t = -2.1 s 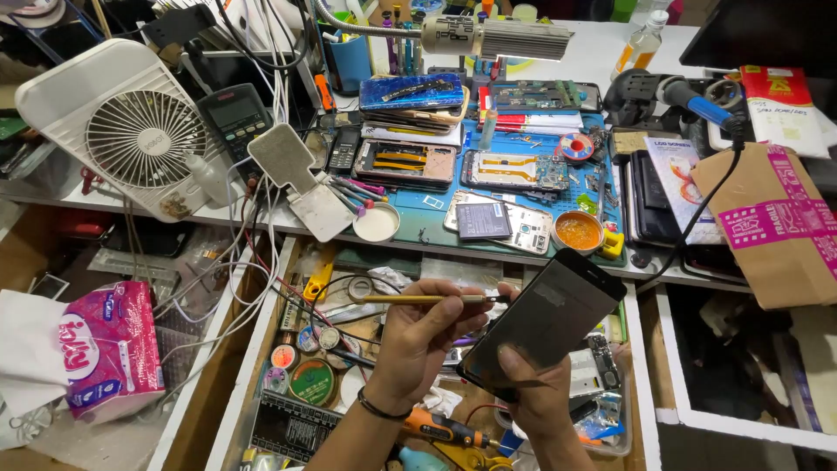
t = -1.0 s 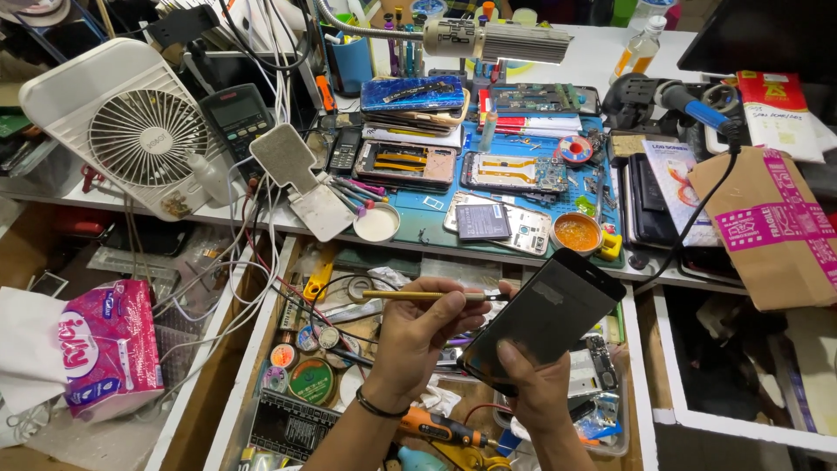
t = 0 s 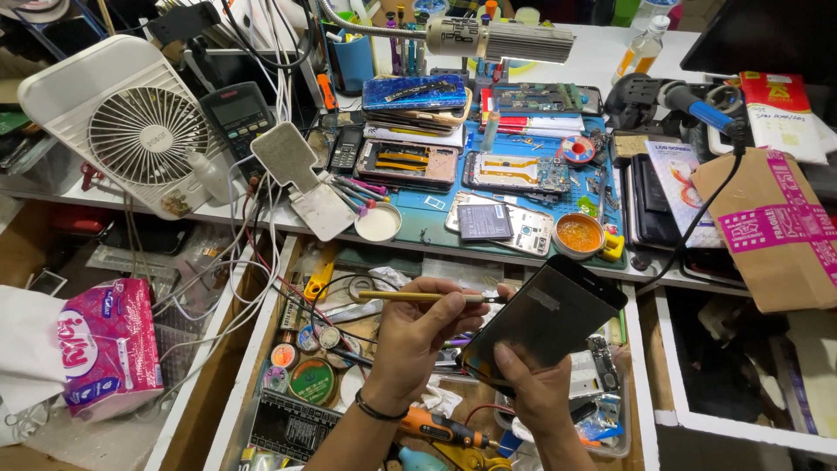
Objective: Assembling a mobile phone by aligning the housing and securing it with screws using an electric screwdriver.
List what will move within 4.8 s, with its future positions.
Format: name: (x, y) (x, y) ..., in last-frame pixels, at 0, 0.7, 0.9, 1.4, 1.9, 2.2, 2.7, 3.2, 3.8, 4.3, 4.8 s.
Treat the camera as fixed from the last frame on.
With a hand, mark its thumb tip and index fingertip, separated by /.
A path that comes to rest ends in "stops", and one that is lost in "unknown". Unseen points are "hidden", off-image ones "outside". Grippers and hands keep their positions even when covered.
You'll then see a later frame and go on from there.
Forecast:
phone display panel with silver back: (543, 326) (513, 319) (508, 319) (507, 308) (494, 262) (492, 229) (496, 225) (485, 223) stops
gold-handled craft knife: (428, 297) (420, 278) (419, 286) (362, 299) (350, 304) (351, 303) (353, 303) (354, 305) (355, 308) (391, 312) (435, 303)
left hand: (460, 299)/(461, 294) (457, 306)/(457, 307) (459, 308)/(459, 312) (395, 306)/(399, 307) (381, 310)/(389, 312) (384, 309)/(390, 313) (387, 309)/(391, 312) (387, 311)/(393, 314) (389, 314)/(395, 317) (427, 323)/(428, 331) (421, 286)/(450, 299)
right hand: (499, 348)/(514, 293) (479, 344)/(478, 298) (479, 347)/(473, 307) (501, 316)/(474, 315) (507, 263)/(479, 259) (490, 233)/(484, 241) (492, 233)/(484, 242) (483, 237)/(475, 244) (484, 236)/(466, 249) (451, 314)/(432, 323) (523, 311)/(505, 316)

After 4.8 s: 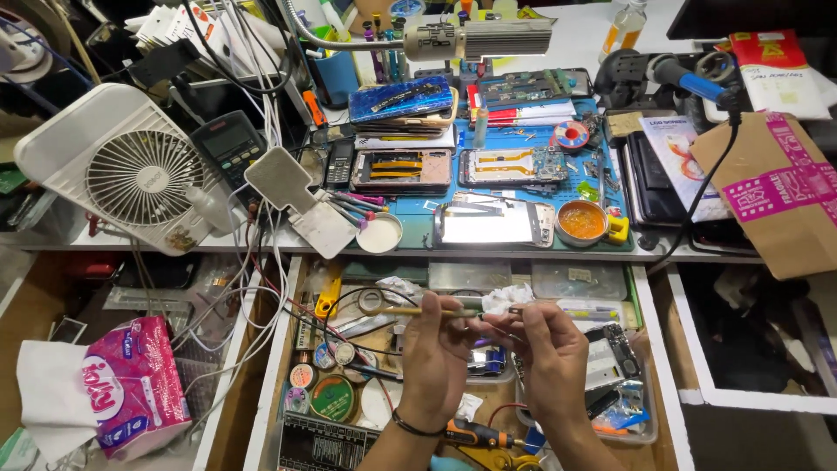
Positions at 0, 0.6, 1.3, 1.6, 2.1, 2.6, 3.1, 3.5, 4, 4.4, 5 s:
gold-handled craft knife: (442, 313) (447, 328) (440, 327) (442, 332) (444, 331) (442, 332) (443, 330) (437, 338) (438, 339) (435, 329) (442, 333)
left hand: (427, 298)/(457, 307) (458, 324)/(473, 324) (464, 323)/(474, 321) (475, 333)/(484, 321) (471, 333)/(481, 327) (471, 334)/(481, 328) (473, 333)/(484, 326) (483, 335)/(484, 325) (480, 340)/(482, 331) (465, 330)/(469, 322) (464, 327)/(471, 337)
right hand: (531, 311)/(514, 317) (509, 327)/(498, 334) (505, 326)/(496, 330) (514, 321)/(504, 328) (513, 327)/(505, 335) (512, 328)/(505, 335) (512, 328)/(502, 333) (504, 324)/(496, 332) (505, 328)/(494, 338) (516, 321)/(505, 328) (502, 334)/(498, 343)

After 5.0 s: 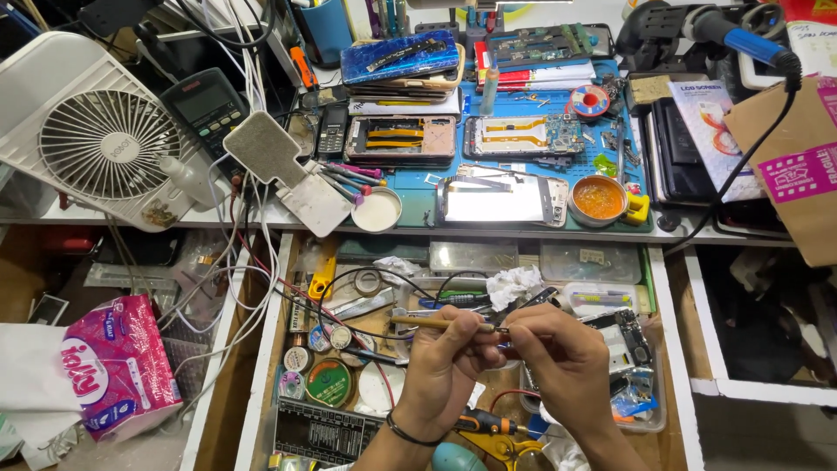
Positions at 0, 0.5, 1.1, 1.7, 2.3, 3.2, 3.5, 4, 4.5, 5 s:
gold-handled craft knife: (447, 324) (447, 324) (439, 316) (440, 318) (440, 318) (431, 332) (435, 326) (437, 321) (435, 324) (438, 328)
left hand: (471, 317)/(478, 327) (471, 315)/(477, 329) (472, 306)/(470, 321) (480, 310)/(477, 318) (479, 315)/(484, 320) (490, 334)/(489, 329) (487, 323)/(488, 324) (487, 319)/(490, 328) (486, 323)/(489, 328) (485, 338)/(492, 317)
right hand: (515, 329)/(510, 338) (510, 332)/(504, 337) (501, 319)/(491, 323) (502, 323)/(495, 330) (509, 339)/(506, 333) (508, 330)/(502, 340) (509, 325)/(500, 337) (514, 322)/(505, 350) (508, 326)/(503, 352) (517, 337)/(507, 349)

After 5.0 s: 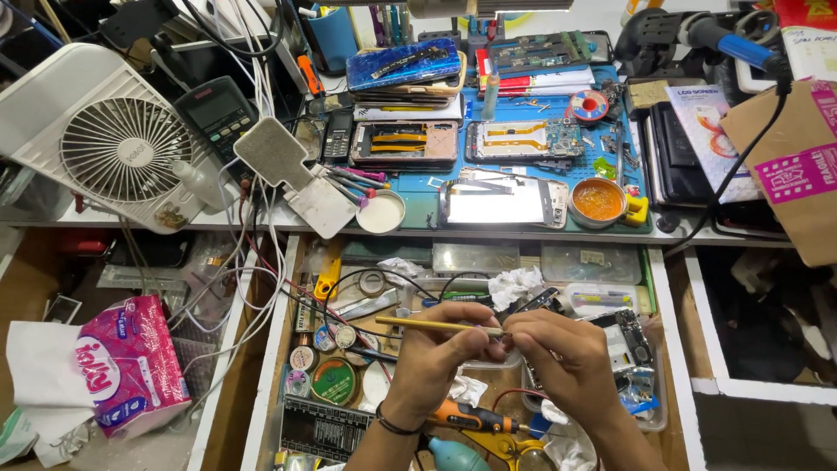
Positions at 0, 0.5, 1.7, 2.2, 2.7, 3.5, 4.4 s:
gold-handled craft knife: (439, 326) (427, 325) (515, 320) (513, 340) (510, 345) (531, 310) (535, 311)
left hand: (485, 335)/(492, 316) (488, 332)/(485, 327) (479, 278)/(495, 230) (489, 305)/(511, 299) (502, 311)/(488, 301) (531, 347)/(535, 323) (456, 298)/(447, 250)
right hand: (516, 334)/(506, 346) (512, 322)/(506, 361) (520, 307)/(513, 334) (512, 345)/(513, 374) (511, 351)/(511, 380) (531, 325)/(505, 339) (536, 336)/(523, 356)

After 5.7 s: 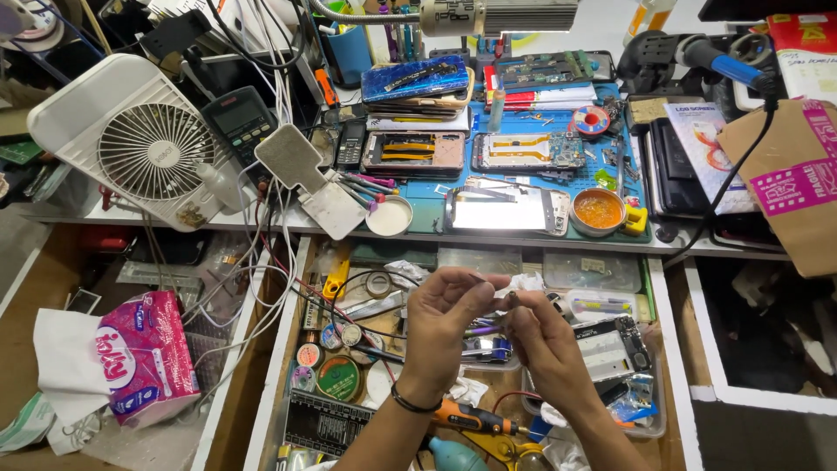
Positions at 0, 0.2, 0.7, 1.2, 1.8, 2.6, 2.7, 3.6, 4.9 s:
left hand: (491, 287)/(484, 286) (491, 291)/(484, 287) (504, 306)/(497, 281) (505, 311)/(499, 291) (506, 309)/(503, 294) (501, 299)/(500, 297) (499, 299)/(501, 298) (522, 306)/(519, 285) (531, 300)/(527, 303)
right hand: (517, 313)/(498, 305) (521, 317)/(498, 319) (520, 329)/(498, 326) (517, 329)/(497, 329) (509, 325)/(485, 320) (504, 323)/(482, 324) (505, 324)/(481, 323) (519, 309)/(504, 324) (533, 309)/(518, 328)

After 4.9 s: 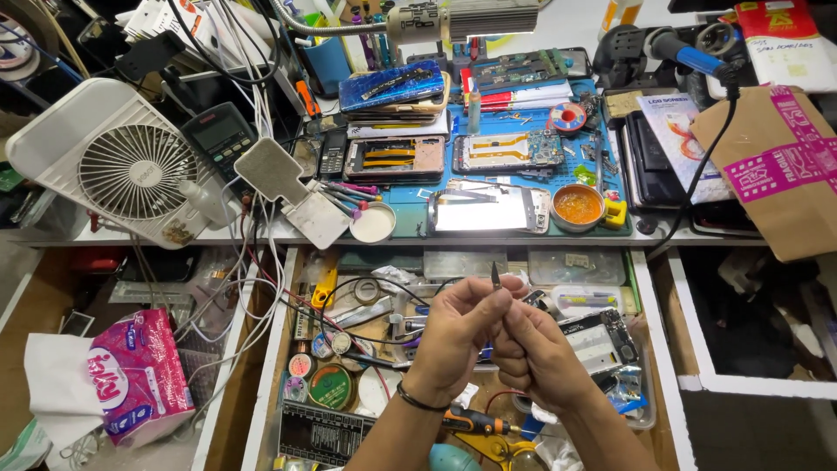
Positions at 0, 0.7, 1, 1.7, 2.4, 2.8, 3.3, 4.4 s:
gold-handled craft knife: (506, 326) (508, 321) (507, 321) (496, 321) (494, 315) (493, 326) (486, 353) (479, 376)
left hand: (505, 298)/(502, 301) (499, 301)/(516, 280) (497, 299)/(523, 301) (488, 288)/(494, 296) (490, 290)/(499, 293) (499, 286)/(465, 330) (497, 320)/(460, 360) (475, 317)/(445, 354)
right hand: (512, 307)/(498, 327) (513, 305)/(510, 329) (509, 307)/(497, 334) (488, 311)/(482, 319) (488, 310)/(489, 339) (491, 318)/(494, 328) (490, 349)/(500, 385) (474, 352)/(485, 397)

